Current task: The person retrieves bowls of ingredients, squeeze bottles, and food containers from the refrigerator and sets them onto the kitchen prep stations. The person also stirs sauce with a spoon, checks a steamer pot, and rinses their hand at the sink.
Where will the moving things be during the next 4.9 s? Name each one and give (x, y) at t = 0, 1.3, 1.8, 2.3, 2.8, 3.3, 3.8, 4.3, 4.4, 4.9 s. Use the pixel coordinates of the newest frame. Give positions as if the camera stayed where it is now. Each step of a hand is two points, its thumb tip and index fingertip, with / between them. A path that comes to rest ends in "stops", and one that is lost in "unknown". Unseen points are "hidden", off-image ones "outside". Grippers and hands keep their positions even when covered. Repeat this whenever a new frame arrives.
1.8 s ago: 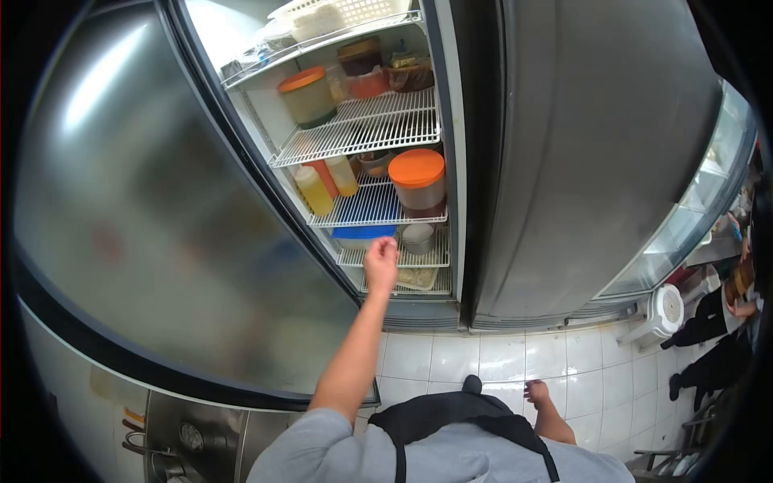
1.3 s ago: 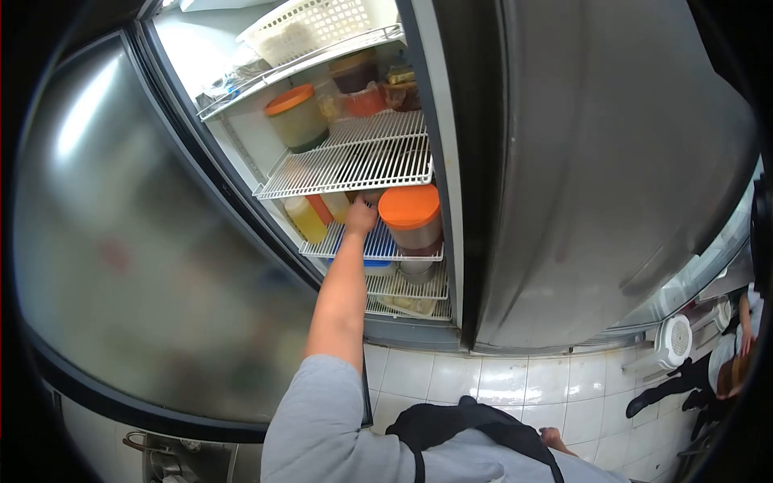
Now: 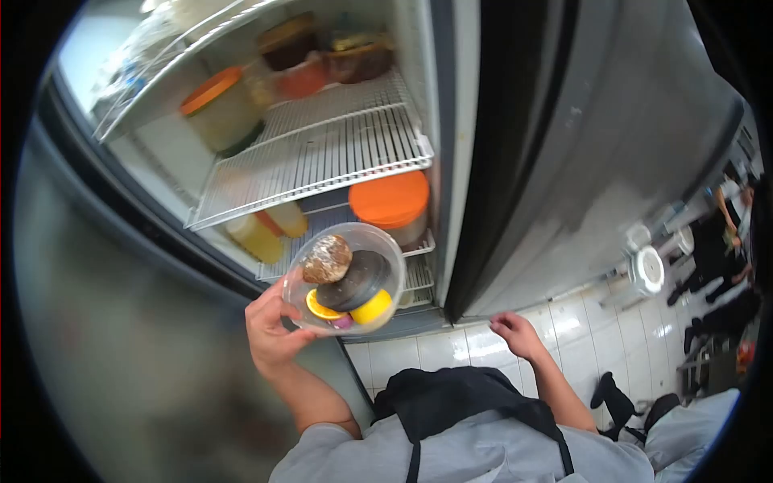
squeeze bottle of yellow liquid: (255, 238) (255, 238) (255, 238) (255, 238) (255, 238) (241, 221) (249, 225) (393, 262) (408, 271) (463, 296)
pale squeeze bottle with amber liquid: (287, 219) (287, 219) (287, 219) (287, 219) (287, 219) (287, 219) (287, 219) (287, 219) (287, 219) (287, 199)
left hand: (324, 329)/(298, 316) (594, 436)/(620, 417) (552, 440)/(570, 427) (515, 424)/(523, 414) (521, 368)/(522, 360) (253, 231)/(223, 232) (252, 209)/(230, 218) (381, 285)/(357, 235) (347, 247)/(323, 212) (288, 177)/(247, 170)

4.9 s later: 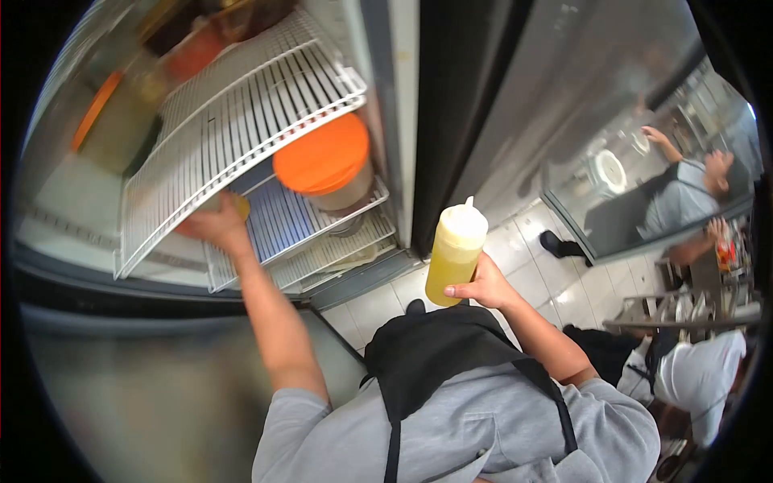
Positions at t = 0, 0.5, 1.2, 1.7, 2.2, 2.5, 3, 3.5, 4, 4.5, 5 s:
squeeze bottle of yellow liquid: (455, 256) (593, 325) (613, 461) (602, 451) (603, 424) (599, 416) (594, 417) (594, 412) stops
pale squeeze bottle with amber liquid: (230, 205) (410, 281) (630, 350) (634, 367) (617, 345) (609, 336) (606, 338) (600, 335) stops
left hand: (223, 183)/(175, 195) (365, 260)/(351, 217) (633, 375)/(649, 339) (634, 391)/(653, 358) (617, 366)/(638, 338) (613, 352)/(629, 327) (603, 353)/(627, 333) (599, 352)/(620, 331) stops
right hand: (445, 291)/(442, 252) (545, 334)/(566, 299) (586, 451)/(600, 444) (578, 441)/(590, 437) (576, 412)/(590, 410) (571, 403)/(586, 404) (568, 400)/(581, 404) (567, 397)/(581, 400) stops

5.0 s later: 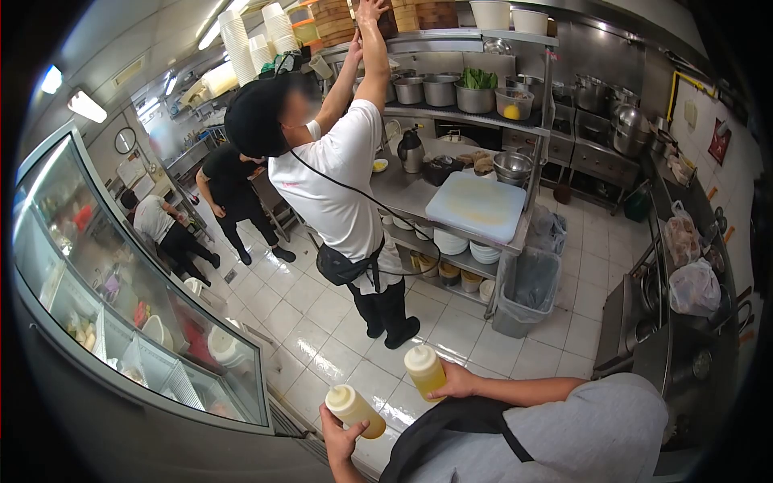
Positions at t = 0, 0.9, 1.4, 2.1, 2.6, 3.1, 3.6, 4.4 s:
squeeze bottle of yellow liquid: (426, 372) (427, 376) (423, 379) (431, 360) (450, 279) (434, 207) (423, 183) (391, 157)
pale squeeze bottle with amber liquid: (355, 412) (357, 414) (356, 417) (350, 391) (378, 291) (365, 178) (371, 128) (366, 123)
left hand: (368, 422)/(338, 400) (370, 425)/(340, 403) (369, 427)/(337, 405) (362, 403)/(336, 383) (384, 310)/(367, 294) (371, 194)/(356, 186) (376, 137)/(367, 131) (387, 160)/(395, 150)
right hand: (428, 395)/(424, 364) (429, 398)/(426, 367) (428, 404)/(421, 369) (433, 387)/(424, 350) (443, 295)/(448, 274) (429, 217)/(436, 204) (411, 187)/(426, 183) (384, 164)/(400, 160)

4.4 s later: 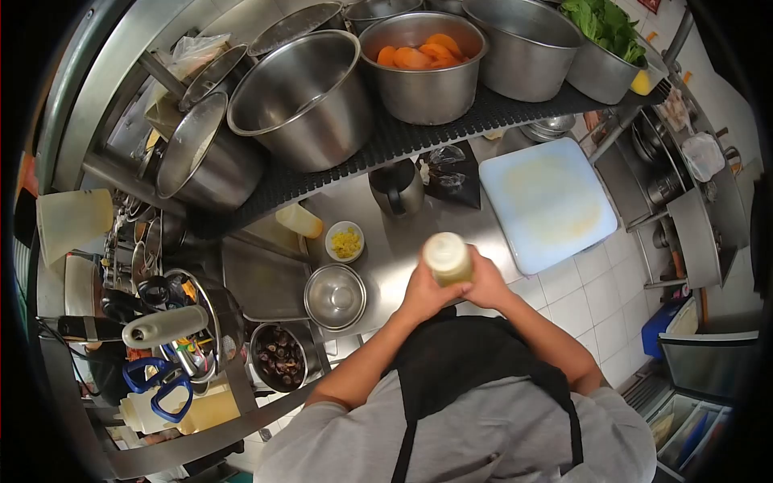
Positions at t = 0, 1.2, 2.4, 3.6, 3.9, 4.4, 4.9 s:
squeeze bottle of yellow liquid: (448, 262) hidden hidden hidden hidden (333, 177) (333, 177)
left hand: (465, 283)/(434, 237) (478, 221)/(470, 208) (633, 352)/(631, 349) (672, 366)/(670, 364) (673, 368)/(671, 366) (671, 370)/(667, 365) (693, 399)/(695, 375)
right hand: (449, 286)/(457, 247) (498, 443)/(491, 447) (666, 404)/(663, 405) unknown

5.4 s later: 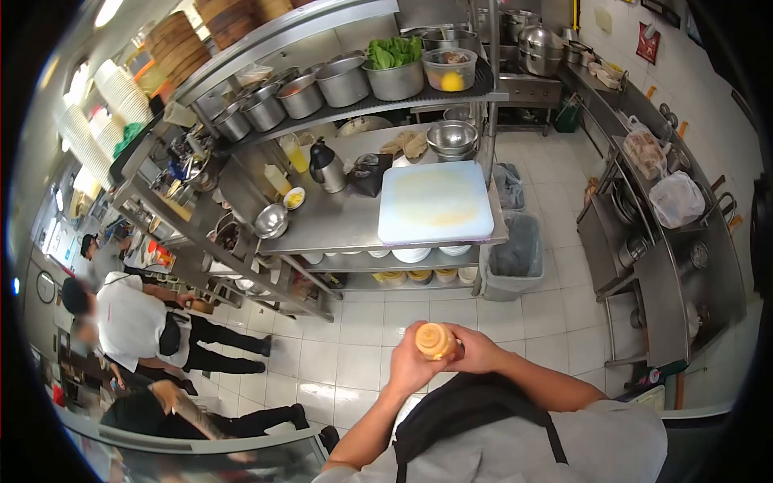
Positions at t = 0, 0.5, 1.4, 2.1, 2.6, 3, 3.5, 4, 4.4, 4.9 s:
orange sauce squeeze bottle: (435, 342) (317, 233) (266, 176) (273, 186) stops
left hand: (452, 355)/(424, 323) (318, 222)/(291, 211) (270, 167)/(256, 162) (265, 165)/(253, 164) (421, 201)/(426, 188) (512, 327)/(520, 321) (545, 367)/(550, 363) unknown
right hand: (444, 366)/(442, 328) (548, 334)/(552, 334) (470, 300)/(473, 302) (461, 314)/(464, 317) (431, 394)/(430, 403) (451, 448)/(448, 452) (479, 465)/(467, 466) (447, 476)/(448, 474) outside outside

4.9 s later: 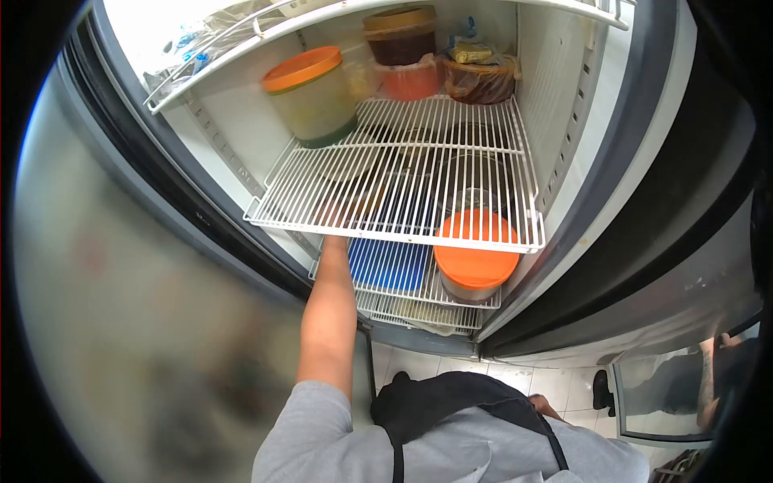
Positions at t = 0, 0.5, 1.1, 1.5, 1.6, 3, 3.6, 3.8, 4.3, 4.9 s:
stack of clear round sauce containers: (355, 184) (352, 182) (355, 244) (350, 261) (349, 260) outside outside outside outside outside
frosted glass refrigerator door: (145, 314) (145, 314) (145, 314) (145, 314) (145, 314) (145, 314) (277, 384) (354, 364) (342, 387) (342, 387)
left hand: (330, 192)/(338, 184) (329, 192)/(338, 184) (332, 250)/(332, 247) (322, 273)/(320, 270) (324, 278)/(317, 272) outside outside outside outside outside
right hand: (520, 406)/(520, 402) (512, 396)/(511, 390) (398, 323)/(403, 280) (368, 230)/(374, 215) (368, 229)/(367, 220) outside (375, 471)/(368, 462) (410, 445)/(407, 433) (434, 427)/(430, 419) outside

